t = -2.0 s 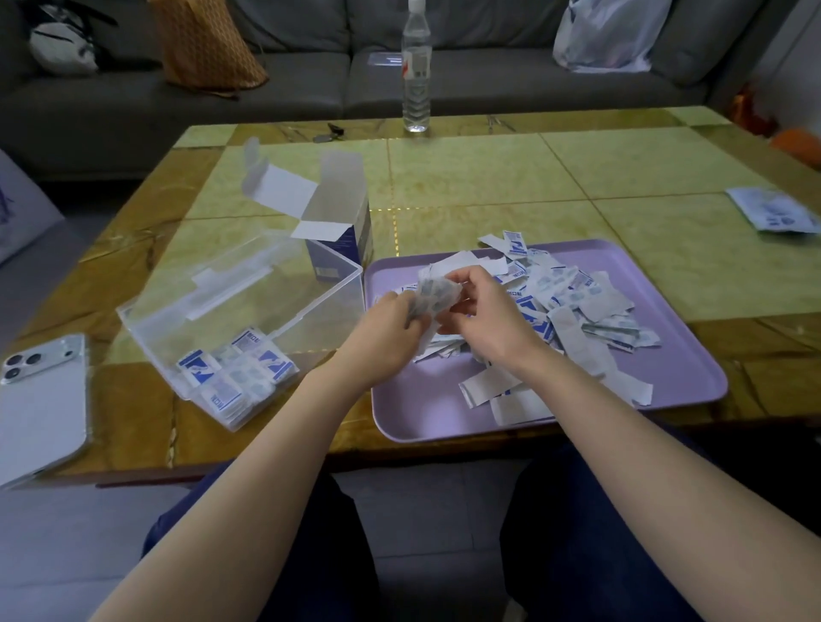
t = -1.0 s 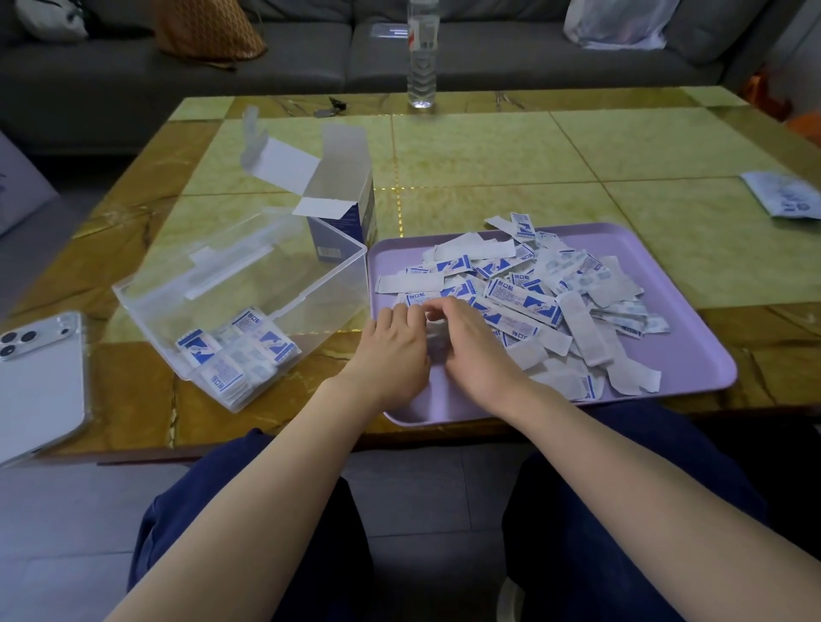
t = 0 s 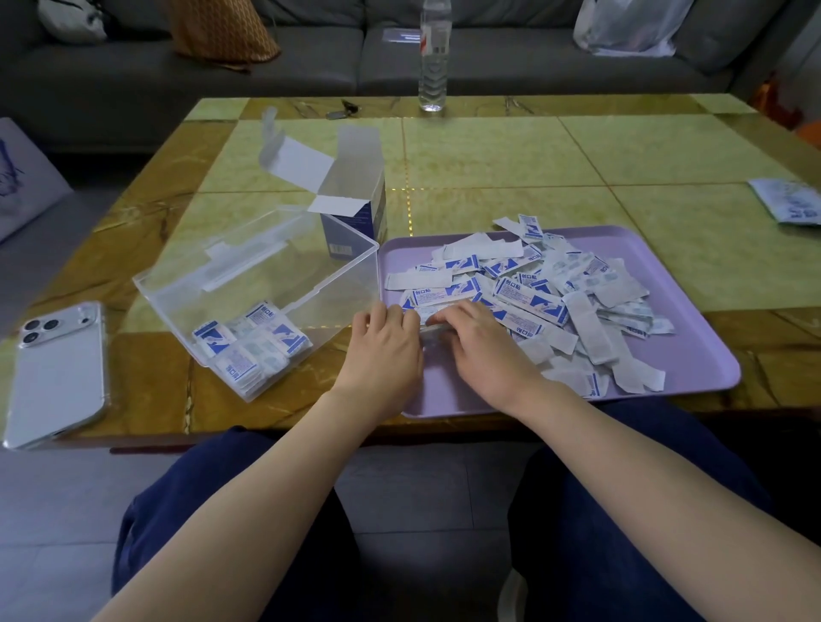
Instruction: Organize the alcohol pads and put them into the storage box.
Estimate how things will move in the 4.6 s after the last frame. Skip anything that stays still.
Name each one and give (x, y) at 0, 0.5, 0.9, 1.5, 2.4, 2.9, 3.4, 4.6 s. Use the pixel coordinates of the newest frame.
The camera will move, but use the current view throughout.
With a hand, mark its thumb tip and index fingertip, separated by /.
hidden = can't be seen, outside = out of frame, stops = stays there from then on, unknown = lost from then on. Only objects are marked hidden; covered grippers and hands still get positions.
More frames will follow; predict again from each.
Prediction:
stack of alcohol pads: (434, 331) (428, 334) (436, 316) (392, 317) (436, 350) (384, 301) (240, 259) (252, 333)
left hand: (418, 331)/(410, 325) (421, 341)/(410, 324) (386, 349)/(410, 328) (383, 317)/(374, 323) (408, 361)/(415, 334) (358, 297)/(359, 291) (214, 265)/(209, 257) (178, 313)/(162, 284)
right hand: (447, 331)/(432, 319) (436, 339)/(424, 335) (438, 324)/(432, 318) (415, 312)/(402, 307) (445, 358)/(430, 342) (392, 315)/(383, 301) (262, 267)/(261, 261) (252, 338)/(258, 336)

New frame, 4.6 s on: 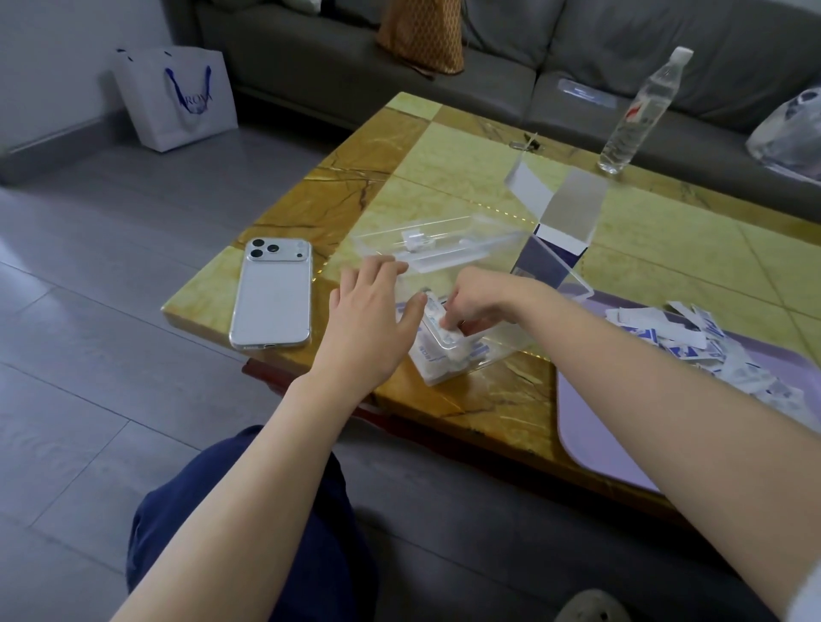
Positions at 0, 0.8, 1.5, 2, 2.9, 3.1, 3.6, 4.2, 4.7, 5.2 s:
stack of alcohol pads: hidden hidden hidden hidden (632, 387) (626, 391) (626, 398) (618, 404) (635, 388) (625, 388)
left hand: (422, 286)/(407, 254) (422, 285)/(407, 255) (581, 353)/(590, 349) (609, 393)/(611, 355) (637, 390)/(605, 386) (620, 369)/(608, 356) (627, 404)/(616, 364) (621, 407)/(604, 373) (620, 386)/(621, 369) (610, 384)/(605, 373)
right hand: (441, 327)/(449, 328) (447, 301)/(449, 311) (628, 337)/(635, 318) (644, 389)/(670, 366) (634, 381)/(642, 337) (628, 380)/(628, 352) (622, 408)/(620, 371) (622, 426)/(626, 406) (637, 393)/(638, 388) (633, 401)/(620, 370)

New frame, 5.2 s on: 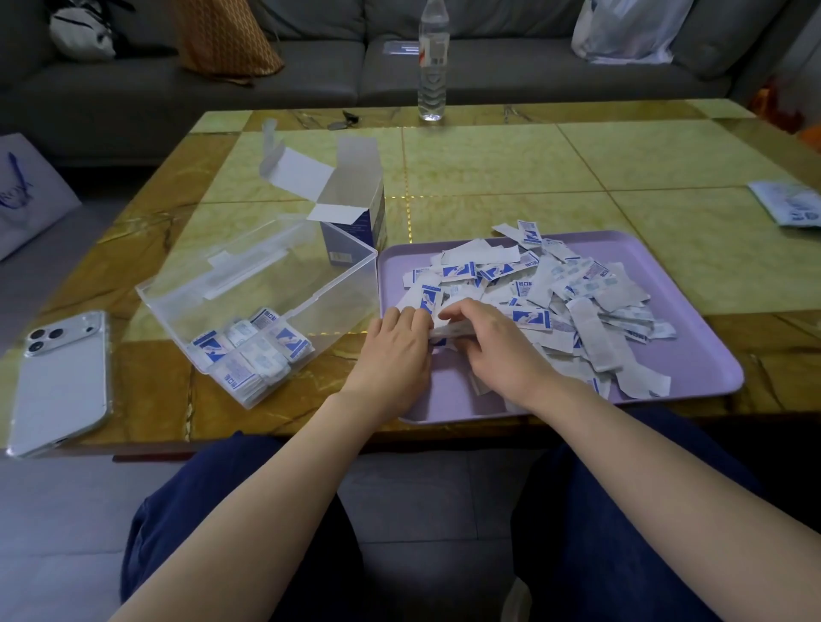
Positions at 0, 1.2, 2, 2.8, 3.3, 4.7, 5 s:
stack of alcohol pads: (449, 330) (438, 339) (318, 279) (272, 284) (280, 324) (277, 330) (277, 330)
left hand: (430, 333)/(427, 323) (414, 361)/(412, 352) (265, 270)/(280, 267) (174, 315)/(159, 285) (179, 322)/(166, 293) (179, 314)/(172, 279) (301, 318)/(318, 298)
right hand: (463, 338)/(442, 315) (461, 344)/(432, 330) (315, 290)/(314, 274) (263, 280)/(280, 282) (275, 330)/(289, 317) (277, 244)/(269, 243) (393, 250)/(387, 244)

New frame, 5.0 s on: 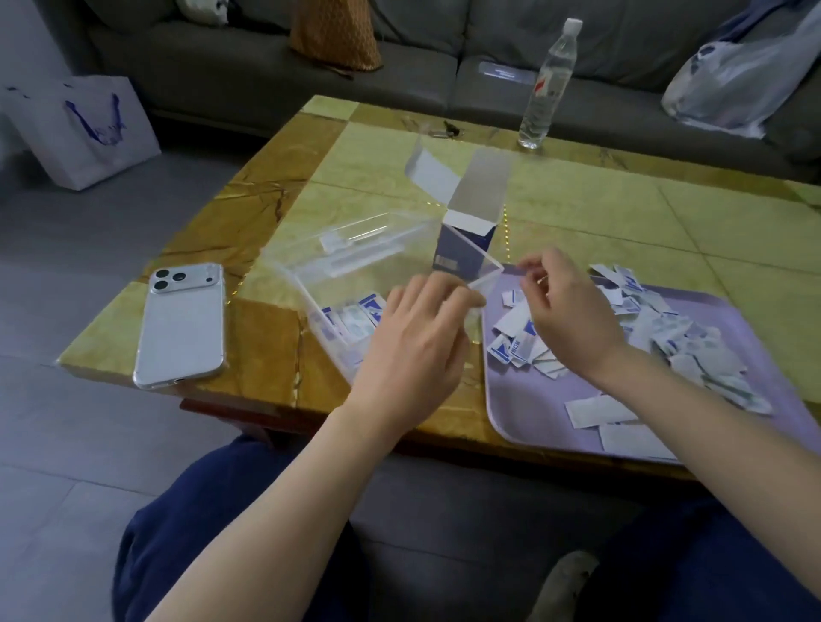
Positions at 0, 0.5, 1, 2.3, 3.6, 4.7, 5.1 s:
stack of alcohol pads: hidden (531, 329) (538, 326) (552, 313) (555, 329) (534, 355) (531, 356)
left hand: (453, 317)/(467, 302) (529, 351)/(512, 319) (526, 345)/(522, 322) (534, 326)/(536, 316) (541, 318)/(541, 324) (527, 347)/(523, 344) (520, 349)/(519, 335)
right hand: (527, 270)/(519, 263) (537, 370)/(550, 304) (534, 341)/(550, 297) (539, 333)/(550, 313) (564, 340)/(561, 335) (553, 362)/(533, 344) (549, 372)/(522, 329)

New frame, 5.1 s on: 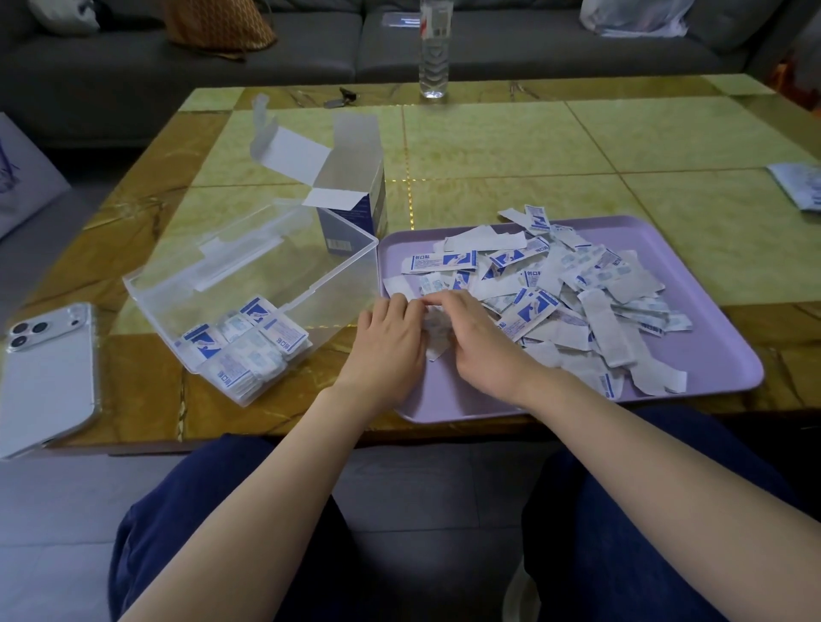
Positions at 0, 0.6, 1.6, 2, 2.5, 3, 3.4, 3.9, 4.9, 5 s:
stack of alcohol pads: (436, 326) (436, 310) (394, 312) (345, 293) (266, 238) (280, 315) (284, 326) (284, 329) (294, 326) (298, 326)
left hand: (421, 322)/(422, 306) (407, 332)/(428, 306) (364, 302)/(374, 300) (308, 313)/(307, 265) (239, 336)/(229, 331) (238, 342)/(222, 334) (237, 339)/(226, 332) stops
right hand: (458, 338)/(422, 300) (449, 313)/(428, 293) (394, 315)/(406, 307) (367, 291)/(378, 294) (282, 235)/(298, 239) (293, 311)/(299, 289) (283, 306)/(295, 305) (298, 308)/(299, 309) (292, 299)/(295, 299) (300, 294)/(302, 296)

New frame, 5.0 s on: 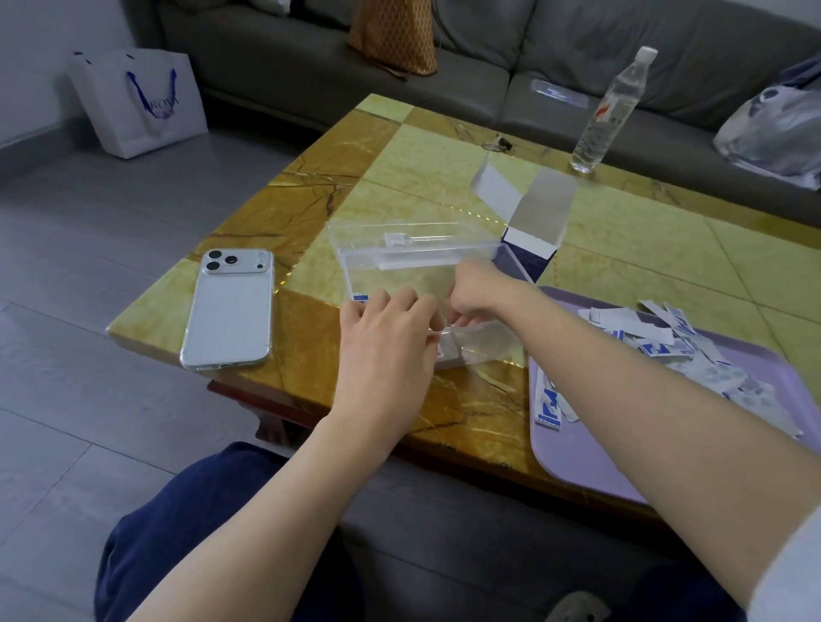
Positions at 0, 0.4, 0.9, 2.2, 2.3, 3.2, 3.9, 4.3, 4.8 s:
stack of alcohol pads: hidden hidden hidden (588, 347) (589, 347) (594, 362) (589, 369) (596, 360) (594, 353)
left hand: (427, 339)/(432, 329) (467, 332)/(486, 323) (590, 405)/(567, 358) (592, 394)/(567, 365) (592, 395)/(567, 365) (578, 372)/(584, 350) (577, 375)/(566, 376) (575, 363)/(562, 375) (596, 358)/(589, 371)
right hand: (456, 312)/(452, 314) (538, 255)/(527, 247) (591, 347)/(598, 314) (590, 361)/(607, 347) (578, 368)/(595, 356) (616, 366)/(597, 366) (594, 380)/(589, 354) (624, 366)/(630, 357) (615, 345)/(631, 349)

